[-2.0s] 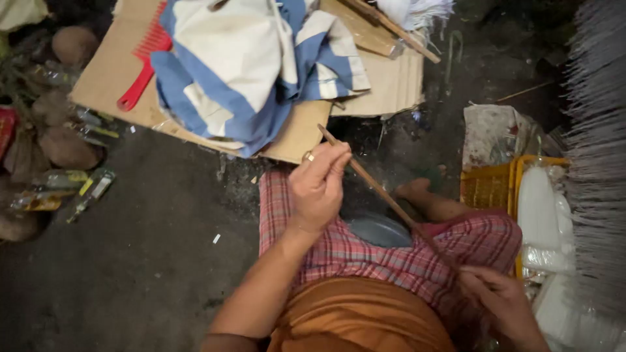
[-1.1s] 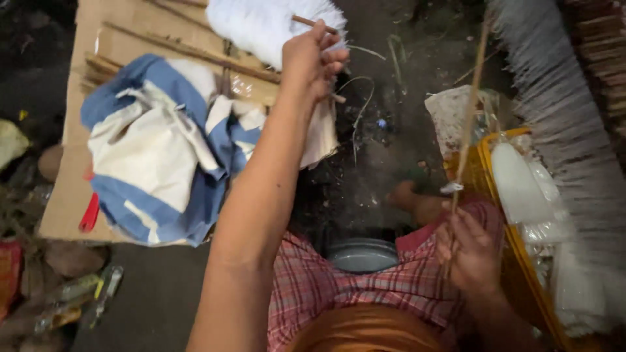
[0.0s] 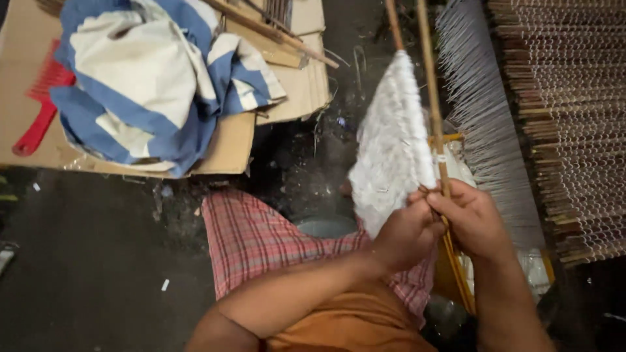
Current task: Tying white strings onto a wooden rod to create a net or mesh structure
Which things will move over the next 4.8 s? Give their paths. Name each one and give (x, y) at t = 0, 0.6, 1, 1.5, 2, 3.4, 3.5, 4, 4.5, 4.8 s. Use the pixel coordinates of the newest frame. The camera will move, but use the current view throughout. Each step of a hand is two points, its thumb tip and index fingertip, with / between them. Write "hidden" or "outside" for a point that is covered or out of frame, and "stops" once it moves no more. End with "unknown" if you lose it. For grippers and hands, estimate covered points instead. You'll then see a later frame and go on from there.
light brown wooden rod: (433, 103) (432, 119) (422, 125) (429, 117) (420, 139) (356, 196) (349, 199) (314, 154) (417, 143) (468, 151)
reddish rod full of white strings: (396, 137) (368, 186) (358, 194) (365, 220) (366, 228) (358, 265) (359, 264) (338, 244) (377, 207) (398, 177)
small bundle of white string loops: hidden hidden (299, 152) (266, 155) (241, 168) (277, 167) (264, 167) (393, 227) (422, 211) (453, 206)
left hand: (441, 224)/(438, 217) (334, 162)/(329, 126) (299, 149)/(291, 123) (244, 127)/(191, 99) (206, 129)/(215, 132) (232, 126)/(241, 129) (253, 130)/(259, 127) (398, 232)/(401, 217) (350, 222)/(352, 214) (321, 206)/(320, 207)
right hand: (430, 198)/(421, 193) (445, 220)/(444, 224) (442, 226)/(438, 225) (456, 244)/(453, 245) (448, 253)/(447, 257) (425, 272)/(425, 285) (425, 271)/(428, 287) (394, 238)/(395, 252) (428, 229)/(419, 222) (449, 224)/(438, 208)

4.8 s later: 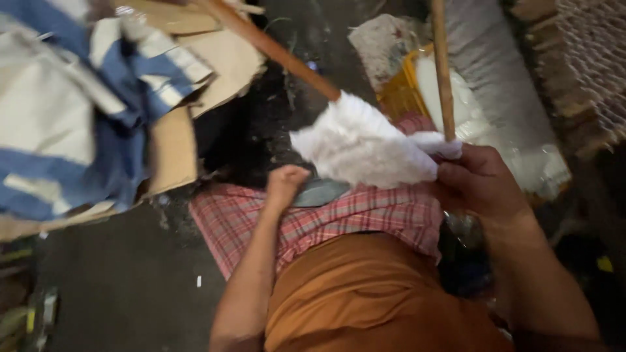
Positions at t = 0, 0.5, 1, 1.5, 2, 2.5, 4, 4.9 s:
light brown wooden rod: (443, 73) outside outside outside outside outside (299, 148) (272, 159)
reddish rod full of white strings: (357, 142) outside outside outside outside outside hidden hidden
small bundle of white string loops: (438, 146) outside outside outside outside (579, 131) (318, 152) (292, 163)
left hand: (308, 173)/(307, 174) (292, 175)/(291, 174) (291, 172)/(290, 173) (291, 173)/(289, 174) (308, 166)/(304, 167) (414, 164)/(419, 132) (286, 167)/(275, 156) (279, 158)/(258, 180)
right hand: (437, 168)/(423, 150) (625, 137)/outside outside outside outside (521, 134)/(503, 139) (318, 141)/(312, 131) (299, 150)/(293, 146)

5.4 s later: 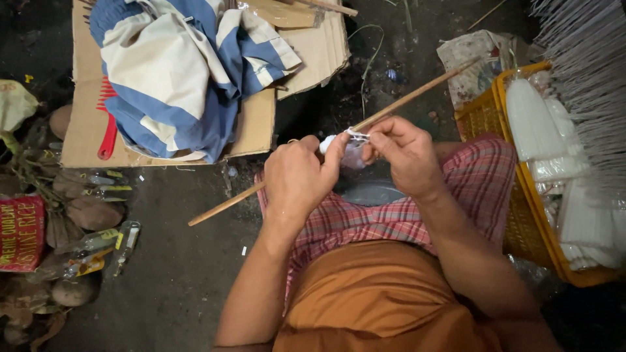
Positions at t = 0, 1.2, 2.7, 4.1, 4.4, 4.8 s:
light brown wooden rod: (335, 142) (331, 144) (334, 149) (296, 132) (294, 123) (297, 132)
small bundle of white string loops: (344, 149) (339, 151) (344, 159) (323, 149) (299, 133) (321, 148)
left hand: (344, 140)/(318, 159) (341, 143)/(316, 161) (340, 147)/(322, 149) (306, 130)/(291, 145) (305, 115)/(288, 135) (310, 125)/(296, 142)
right hand: (370, 134)/(365, 132) (361, 143)/(357, 138) (395, 140)/(384, 149) (413, 138)/(409, 148) (402, 134)/(400, 142) (355, 141)/(353, 140)

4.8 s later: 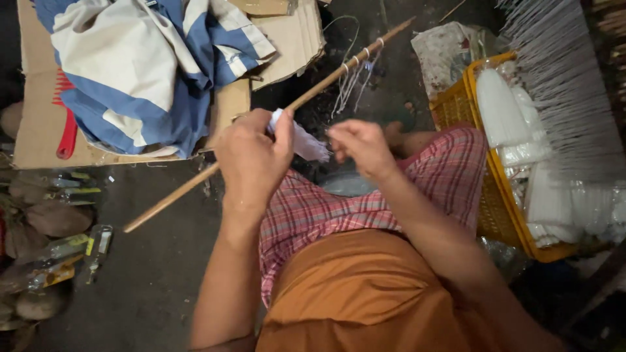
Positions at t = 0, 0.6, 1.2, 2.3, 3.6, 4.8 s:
light brown wooden rod: (274, 120) (335, 103) (342, 106) (338, 108) (323, 115) (330, 120)
small bundle of white string loops: (298, 137) (304, 138) (299, 139) (302, 145) stops
left hand: (287, 113)/(273, 131) (294, 131)/(274, 154) (298, 134)/(279, 154) (297, 137)/(281, 160) (303, 137)/(270, 157) (308, 140)/(275, 158)
right hand: (333, 130)/(332, 130) (331, 111)/(332, 103) (311, 140)/(312, 124) (312, 135)/(318, 138) (339, 121)/(334, 122) (409, 102)/(407, 107)

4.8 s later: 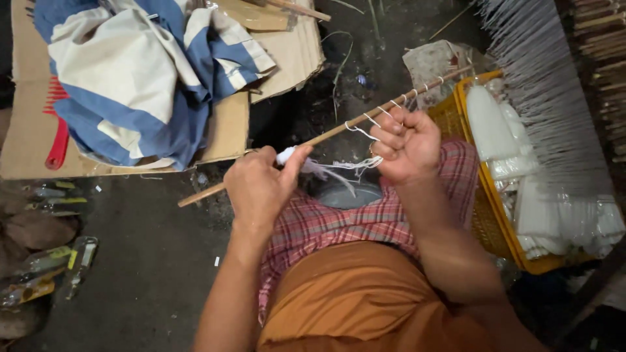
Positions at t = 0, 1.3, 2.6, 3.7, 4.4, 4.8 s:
light brown wooden rod: (331, 134) (334, 119) (361, 109) (363, 112) (370, 107) (373, 109)
small bundle of white string loops: (301, 161) (303, 148) (305, 157) (309, 160) (311, 157) (301, 160)
left hand: (308, 153)/(275, 171) (303, 143)/(283, 159) (310, 147)/(277, 168) stops
right hand: (406, 118)/(404, 123) (322, 125)/(321, 132) (331, 138)/(327, 136) (318, 151)/(321, 148) (350, 127)/(347, 129) (366, 129)/(360, 119)

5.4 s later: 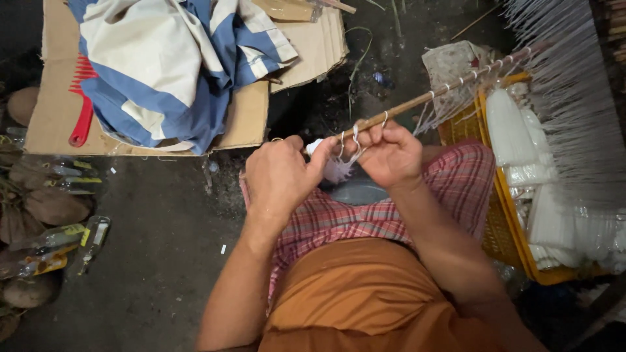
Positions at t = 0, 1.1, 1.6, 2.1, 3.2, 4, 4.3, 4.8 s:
light brown wooden rod: (399, 110) (394, 111) (393, 107) (385, 94) (386, 98) (408, 96) (402, 99) (398, 101)
small bundle of white string loops: (330, 159) (329, 154) (330, 162) (318, 153) (316, 151) (325, 155) stops
left hand: (333, 143)/(301, 160) (334, 142)/(303, 160) (327, 144)/(296, 160) (314, 134)/(284, 154) (319, 136)/(293, 153) (318, 140)/(305, 156) stops
right hand: (387, 133)/(379, 141) (389, 131)/(382, 137) (421, 115)/(418, 119) (403, 133)/(397, 141) (370, 126)/(369, 110) (332, 150)/(333, 140) (347, 138)/(343, 134) (340, 143)/(339, 141)

